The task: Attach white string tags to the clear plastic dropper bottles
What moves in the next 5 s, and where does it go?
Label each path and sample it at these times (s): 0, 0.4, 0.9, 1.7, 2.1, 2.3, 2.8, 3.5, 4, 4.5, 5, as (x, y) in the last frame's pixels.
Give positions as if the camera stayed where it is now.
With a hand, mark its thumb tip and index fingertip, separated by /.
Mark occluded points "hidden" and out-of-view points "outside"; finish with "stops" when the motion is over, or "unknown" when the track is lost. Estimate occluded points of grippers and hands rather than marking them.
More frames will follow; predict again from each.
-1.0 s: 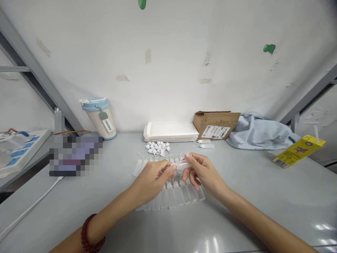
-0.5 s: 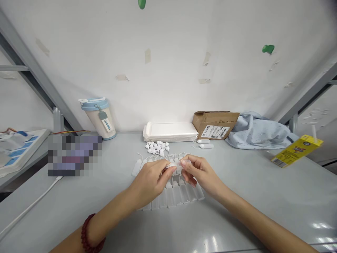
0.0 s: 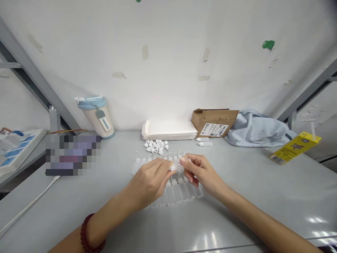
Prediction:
clear plastic dropper bottle: (178, 167) (179, 166) (179, 166) (175, 169) (175, 168) (186, 154) (208, 146) (209, 147) stops
left hand: (171, 172)/(175, 170) (174, 166)/(173, 177) (171, 158)/(167, 176) (170, 171)/(171, 174) (169, 172)/(168, 176) (165, 162)/(167, 159) (150, 149)/(152, 149) (142, 148)/(148, 147) (147, 152)/(153, 152) (141, 148)/(148, 148) (136, 148)/(137, 147)
right hand: (181, 157)/(188, 172) (182, 156)/(184, 168) (176, 168)/(176, 176) (178, 162)/(188, 176) (178, 161)/(188, 176) (188, 146)/(197, 161) (207, 145)/(214, 151) (210, 146)/(213, 143) (199, 147)/(201, 147) (187, 160)/(191, 159) (188, 158)/(193, 156)

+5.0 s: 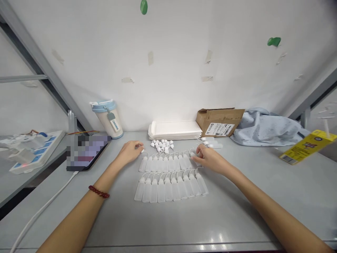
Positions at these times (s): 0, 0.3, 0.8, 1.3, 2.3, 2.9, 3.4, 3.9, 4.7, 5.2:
clear plastic dropper bottle: (194, 160) (194, 159) (193, 149) (178, 167) (181, 165) (180, 164) stops
small white tag cap: (142, 150) (142, 149) (160, 147) (174, 152) (175, 152) (174, 153) stops
left hand: (143, 147)/(144, 147) (143, 149)/(143, 147) (161, 147)/(164, 147) (172, 151)/(173, 154) (175, 154)/(177, 150) (177, 155)/(180, 155) (176, 156)/(177, 154) (176, 155)/(176, 158) (175, 153)/(176, 157) (174, 156)/(176, 151)
right hand: (193, 157)/(198, 155) (193, 157)/(197, 154) (190, 152)/(194, 147) (180, 169)/(182, 163) (183, 159)/(185, 160) (183, 164)/(180, 159) (183, 166)/(184, 160) (182, 165)/(186, 159) (184, 162)/(186, 161) (185, 161)/(187, 161)

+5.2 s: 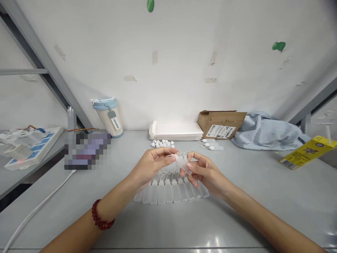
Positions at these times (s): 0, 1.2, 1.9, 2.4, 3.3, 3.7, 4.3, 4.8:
small white tag cap: (175, 156) (177, 157) (177, 160) (174, 157) (177, 162) (178, 165) stops
left hand: (176, 157)/(178, 152) (177, 159)/(179, 153) (178, 161)/(180, 156) (178, 158)/(177, 159) (179, 164)/(182, 164) (182, 159)/(180, 176) (182, 167)/(180, 174) (183, 167)/(176, 181)
right hand: (187, 163)/(189, 163) (187, 162)/(190, 163) (187, 163)/(189, 164) (188, 159)/(189, 160) (192, 153)/(192, 160) (189, 158)/(189, 163) (188, 156)/(196, 165) (188, 156)/(198, 166)

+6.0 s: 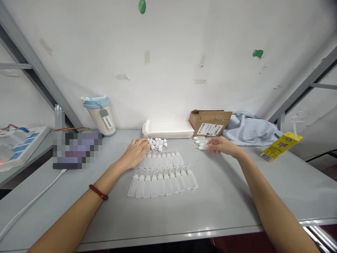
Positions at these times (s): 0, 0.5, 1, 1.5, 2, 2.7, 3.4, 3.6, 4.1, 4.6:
clear plastic dropper bottle: (180, 159) (180, 159) (180, 159) (180, 159) (180, 159) (180, 159) (176, 154) (173, 157) (174, 161) (176, 160)
small white tag cap: hidden hidden hidden hidden (144, 146) (142, 146) (166, 150) (168, 149) (171, 152) (170, 151)
left hand: (149, 144)/(151, 143) (149, 145)/(149, 143) (147, 145)/(148, 142) (145, 146)/(148, 146) (145, 147)/(145, 151) (142, 147)/(144, 142) (166, 149)/(169, 147) (168, 149)/(170, 147) stops
right hand: (205, 147)/(208, 147) (206, 149)/(212, 148) (206, 146)/(210, 145) (196, 142)/(199, 144) (183, 158)/(178, 158) (181, 157)/(181, 163) (177, 163)/(172, 160) (174, 170)/(169, 167) (178, 172)/(172, 172) (179, 159)/(178, 165)

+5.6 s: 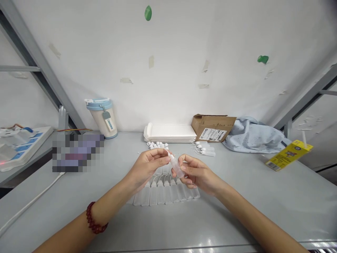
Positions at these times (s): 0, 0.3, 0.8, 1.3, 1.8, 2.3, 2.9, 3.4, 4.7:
clear plastic dropper bottle: (176, 167) (177, 166) (178, 168) (179, 161) (179, 160) (178, 162) (179, 161) (179, 164) (197, 148)
small white tag cap: (171, 157) (171, 158) (170, 157) (170, 158) (170, 161) (170, 164) (172, 163) (172, 166) (190, 150)
left hand: (171, 157)/(173, 155) (171, 159)/(172, 156) (171, 159)/(170, 155) (171, 158)/(171, 158) (173, 159)/(171, 169) (174, 161)/(173, 171) (177, 166)/(174, 173) (176, 162)/(175, 177) (159, 156)/(163, 159)
right hand: (180, 167)/(183, 167) (178, 173)/(182, 166) (181, 165)/(182, 165) (180, 165)/(182, 160) (182, 161)/(184, 159) (183, 160)/(184, 161) (184, 158)/(180, 161) (183, 160)/(178, 161) (199, 141)/(204, 153)

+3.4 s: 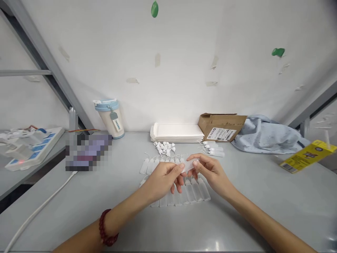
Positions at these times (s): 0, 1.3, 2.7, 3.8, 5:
clear plastic dropper bottle: (189, 166) (206, 149) hidden hidden hidden
small white tag cap: (182, 168) (199, 151) hidden hidden hidden
small white tag cap: hidden hidden hidden (168, 155) (175, 158)
left hand: (186, 164)/(185, 179) (167, 157)/(171, 160) (172, 161)/(172, 166) (172, 160)/(171, 167) (178, 158)/(176, 155)
right hand: (193, 162)/(187, 163) (208, 142)/(214, 155) (202, 152)/(202, 154) (188, 163)/(183, 163) (186, 173)/(181, 169)

